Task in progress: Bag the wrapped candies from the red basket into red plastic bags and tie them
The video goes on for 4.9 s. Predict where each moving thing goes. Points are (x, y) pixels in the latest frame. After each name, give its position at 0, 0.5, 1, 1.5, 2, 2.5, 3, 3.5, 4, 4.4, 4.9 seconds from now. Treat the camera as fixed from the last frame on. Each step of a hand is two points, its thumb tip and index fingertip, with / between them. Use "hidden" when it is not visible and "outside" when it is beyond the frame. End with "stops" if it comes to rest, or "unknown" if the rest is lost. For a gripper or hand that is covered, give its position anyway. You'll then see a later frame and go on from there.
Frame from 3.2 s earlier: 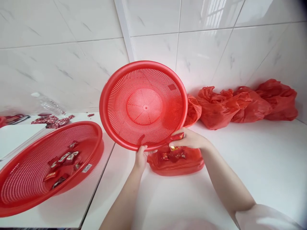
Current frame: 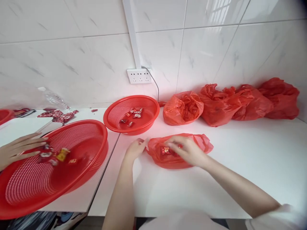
red plastic bag with candies: (177, 151) (182, 147) (177, 144) (178, 138) (172, 141) (169, 137) (172, 143) (168, 142) (171, 136) (174, 141) (171, 147)
left hand: (151, 140)/(148, 146) (150, 136)/(147, 139) (155, 153)/(149, 136) (145, 121)/(149, 118) (165, 144)/(160, 136) (162, 130)/(160, 127) (169, 142)/(166, 133) (172, 145)/(170, 142) (158, 120)/(160, 123) (179, 146)/(180, 135) (174, 125)/(179, 139)
right hand: (170, 144)/(167, 147) (216, 130)/(214, 130) (218, 133)/(212, 126) (221, 113)/(223, 111) (191, 143)/(186, 132) (172, 128)/(168, 127) (177, 134)/(175, 131) (172, 145)/(171, 138) (188, 111)/(188, 123) (172, 134)/(170, 132) (180, 121)/(179, 122)

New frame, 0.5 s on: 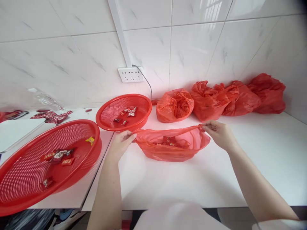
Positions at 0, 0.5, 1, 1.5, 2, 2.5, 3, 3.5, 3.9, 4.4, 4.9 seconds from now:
red plastic bag with candies: (171, 144) (166, 141) (165, 135) (163, 138) (159, 135) (162, 140) (160, 140) (158, 134) (162, 138) (159, 144) (157, 130)
left hand: (138, 134)/(137, 137) (142, 150)/(138, 134) (131, 120)/(136, 117) (154, 142)/(151, 134) (152, 129)/(151, 125) (159, 140)/(156, 131) (162, 142)/(161, 139) (145, 119)/(147, 122) (166, 143)/(167, 132) (161, 123)/(167, 136) (150, 116)/(157, 114)
right hand: (202, 127)/(201, 126) (204, 129)/(200, 123) (204, 110)/(206, 108) (180, 140)/(176, 130) (160, 126)/(158, 125) (167, 131)/(166, 129) (163, 143)/(162, 136) (173, 109)/(174, 121) (157, 132)/(156, 130) (166, 119)/(166, 120) (164, 131)/(169, 139)

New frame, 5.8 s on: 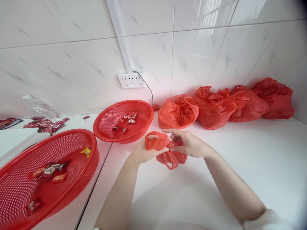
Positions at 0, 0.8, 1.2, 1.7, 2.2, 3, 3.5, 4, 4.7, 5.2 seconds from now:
red plastic bag with candies: (169, 152) (170, 154) (172, 161) (183, 153) (181, 155) (170, 153) (199, 148) outside (297, 142) (297, 142)
red plastic bag stuffed with spare bags: (178, 112) (178, 112) (178, 112) (178, 112) (178, 112) (178, 112) (178, 112) (178, 112) (171, 114) (176, 129)
left hand: (167, 149)/(167, 141) (165, 145)/(169, 141) (169, 146)/(171, 144) (158, 135)/(160, 141) (156, 144)/(156, 150) (150, 148)/(150, 147) (151, 149)/(151, 146) (151, 148)/(150, 146) (152, 148)/(152, 147) (174, 147)/(175, 133)
right hand: (173, 149)/(162, 132) (171, 141)/(173, 140) (177, 132)/(171, 131) (183, 128)/(180, 129) (191, 136)/(185, 137) (160, 156)/(158, 146) (189, 143)/(187, 137) (233, 120)/(228, 119) (183, 110)/(182, 110) (191, 111)/(193, 111)

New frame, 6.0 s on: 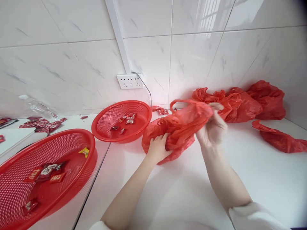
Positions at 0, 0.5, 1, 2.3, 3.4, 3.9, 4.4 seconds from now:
red plastic bag stuffed with spare bags: (160, 138) (158, 129) (170, 113) (177, 116) stops
thin red plastic bag: (191, 119) (184, 150) hidden (160, 148) (149, 149) (154, 144) (154, 158)
left hand: (173, 149)/(170, 135) (171, 140)/(174, 131) unknown
right hand: (213, 109)/(217, 109) (195, 115)/(196, 113) (170, 134)/(166, 129) (166, 147)/(166, 149) unknown

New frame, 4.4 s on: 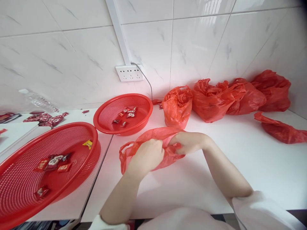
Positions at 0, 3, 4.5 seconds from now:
red perforated plastic basket: (123, 114) (123, 114) (147, 98)
thin red plastic bag: (154, 148) (166, 138) (169, 141)
left hand: (157, 149)/(160, 153) (141, 122)/(152, 132) (147, 136)/(145, 130)

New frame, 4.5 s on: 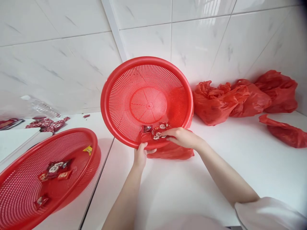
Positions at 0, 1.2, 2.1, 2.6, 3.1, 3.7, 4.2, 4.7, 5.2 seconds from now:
red perforated plastic basket: (147, 103) (155, 105) (126, 101) (116, 98) (122, 105) (124, 104) (164, 104) (153, 105) (118, 102)
thin red plastic bag: (171, 151) (171, 151) (171, 151) (169, 147) (171, 145) stops
dark red candy packet with white print: (158, 134) (160, 143) (159, 162) (159, 162) (158, 163) (159, 145) hidden hidden hidden
handful of red and white wrapped candies: (164, 128) (168, 134) (170, 141) (171, 146) stops
pair of small dark and red wrapped candies: (150, 129) (150, 129) (150, 129) (150, 129) (150, 129) (150, 129) (150, 129) (162, 140) (167, 139)
left hand: (148, 142)/(146, 135) (148, 143)/(147, 137) (139, 141)/(133, 134) (137, 142)/(130, 134) (136, 141)/(132, 135) (137, 141)/(134, 134) (156, 145)/(154, 137) (151, 142)/(150, 136) (135, 139)/(133, 135)
right hand: (167, 138)/(159, 135) (168, 150)/(163, 140) (171, 135)/(167, 139) (174, 136)/(164, 137) (159, 166)/(159, 168) (160, 149)/(156, 148) (159, 144)/(156, 127) (161, 141)/(158, 139) (166, 139)/(163, 138)

